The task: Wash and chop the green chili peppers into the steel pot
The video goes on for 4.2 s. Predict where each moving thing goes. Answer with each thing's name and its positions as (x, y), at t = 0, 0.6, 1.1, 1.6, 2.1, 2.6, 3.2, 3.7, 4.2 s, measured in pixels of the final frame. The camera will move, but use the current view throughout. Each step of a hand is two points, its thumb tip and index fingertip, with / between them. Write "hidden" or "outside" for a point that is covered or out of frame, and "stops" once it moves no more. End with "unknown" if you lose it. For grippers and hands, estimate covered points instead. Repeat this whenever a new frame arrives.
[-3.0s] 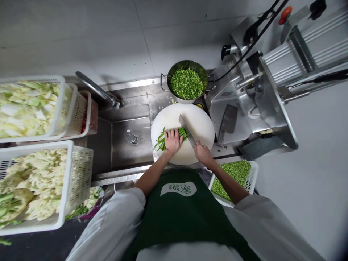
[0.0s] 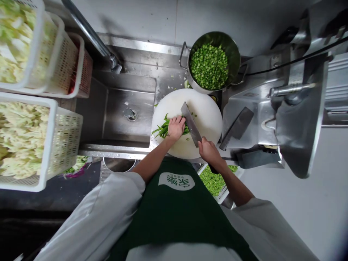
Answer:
steel cleaver with black handle: (191, 124) (185, 116) (185, 118) (185, 116) (184, 117) (182, 116) (179, 114) stops
left hand: (184, 123)/(185, 121) (180, 125)/(179, 116) (180, 126)/(178, 118) (180, 126)/(180, 122) (180, 126)/(181, 122) (180, 126)/(181, 122) (178, 125)/(180, 122) (178, 125)/(179, 124) (178, 132)/(174, 115)
right hand: (198, 142)/(199, 143) (190, 136)/(190, 135) (191, 135)/(191, 135) (191, 136)/(191, 136) (190, 137)/(191, 137) (189, 138)/(189, 138) (186, 133)/(187, 133) (185, 136)/(186, 136) (181, 137)/(182, 131)

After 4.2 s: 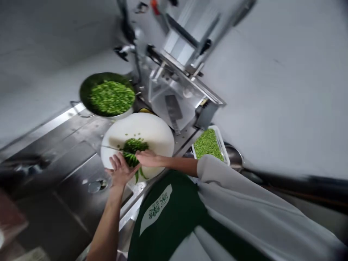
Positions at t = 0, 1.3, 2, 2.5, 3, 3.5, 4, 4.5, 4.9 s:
steel cleaver with black handle: (122, 150) (138, 145) (137, 148) (135, 149) (129, 147) (127, 149) (131, 151) (125, 150) (129, 152)
left hand: (138, 159)/(122, 151) (137, 151)/(137, 148) (137, 151)/(138, 148) (136, 152)/(137, 149) (135, 154)/(136, 150) (134, 154)/(136, 151) (135, 155)/(136, 151) (134, 159)/(123, 154) (140, 161)/(126, 156)
right hand: (142, 160)/(140, 155) (156, 156)/(157, 154) (153, 157)/(156, 155) (151, 157)/(154, 156) (146, 156)/(147, 154) (146, 158)/(148, 156) (148, 159)/(151, 158) (144, 158)/(145, 156) (150, 158)/(150, 157)

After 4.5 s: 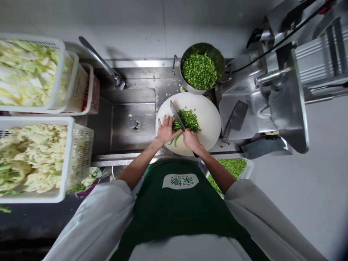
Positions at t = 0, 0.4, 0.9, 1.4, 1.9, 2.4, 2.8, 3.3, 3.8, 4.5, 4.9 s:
steel cleaver with black handle: (177, 116) (179, 120) (180, 121) (183, 120) (178, 117) (179, 118) (177, 119) (182, 122) (178, 120) (175, 119) (173, 119)
left hand: (178, 128)/(173, 118) (179, 133)/(173, 121) (176, 126)/(176, 123) (176, 127)/(178, 125) (177, 128)/(179, 125) (178, 128)/(179, 125) (177, 128)/(179, 125) (172, 119)/(171, 119) (176, 129)/(176, 127) stops
right hand: (184, 134)/(185, 133) (189, 138)/(188, 137) (189, 138)/(189, 137) (191, 139)/(191, 139) (186, 136)/(187, 136) (186, 137)/(187, 137) (184, 137)/(185, 137) (188, 137)/(189, 138) (184, 138)/(185, 138) stops

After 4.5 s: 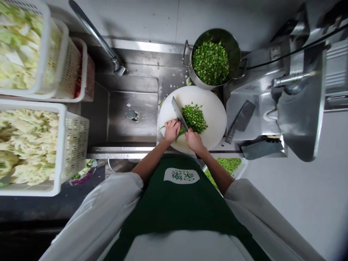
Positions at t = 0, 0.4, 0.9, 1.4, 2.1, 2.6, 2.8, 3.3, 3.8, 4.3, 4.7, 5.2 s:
steel cleaver with black handle: (180, 115) (178, 115) (179, 115) (176, 114) (175, 116) (176, 116) (176, 116) (175, 116) (173, 118) (172, 118) (174, 118) (177, 121)
left hand: (180, 125)/(181, 123) (180, 125)/(181, 124) (178, 127)/(179, 125) (177, 127)/(179, 125) (175, 126)/(178, 124) (174, 134)/(177, 131) (167, 122)/(168, 121) (174, 128)/(174, 125) (175, 127)/(177, 126) (174, 127)/(177, 125) (177, 135)/(177, 130) (178, 134)/(177, 129)

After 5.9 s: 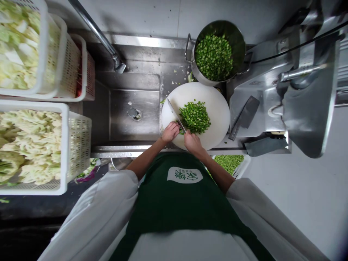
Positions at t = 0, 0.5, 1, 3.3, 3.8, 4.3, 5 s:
steel cleaver with black handle: (177, 116) (178, 118) (182, 118) hidden (177, 121) (186, 142) (221, 142)
left hand: (180, 129)/(182, 127) (179, 129)/(181, 127) (177, 127)/(178, 124) (76, 182)/(77, 180) (130, 185)/(132, 183) (199, 160)/(211, 146) (194, 131)/(193, 114)

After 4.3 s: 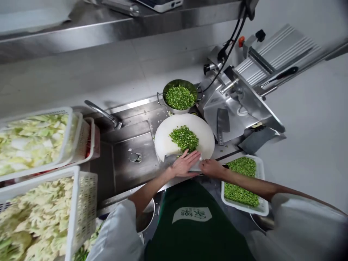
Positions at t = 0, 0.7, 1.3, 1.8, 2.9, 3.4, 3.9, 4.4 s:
steel cleaver with black handle: (182, 162) (212, 152) (193, 159) (196, 147) (210, 139) (205, 141) (192, 139) (189, 108)
bunch of green chili peppers: (184, 138) (186, 140) (186, 138) (189, 133) (185, 136) (185, 138) (189, 136) (188, 107)
left hand: (198, 175)/(203, 157) (186, 151)/(180, 138) (196, 151)/(192, 142) (198, 142)/(195, 133) (184, 128)/(184, 122) (183, 151)/(185, 135) (195, 147)/(195, 138) (194, 114)/(193, 108)
right hand: (204, 168)/(202, 167) (213, 163)/(218, 170) (190, 164)/(193, 169) (192, 157)/(194, 161) (213, 158)/(213, 160) (206, 156)/(207, 161) (188, 155)/(190, 157) (186, 126)/(189, 130)

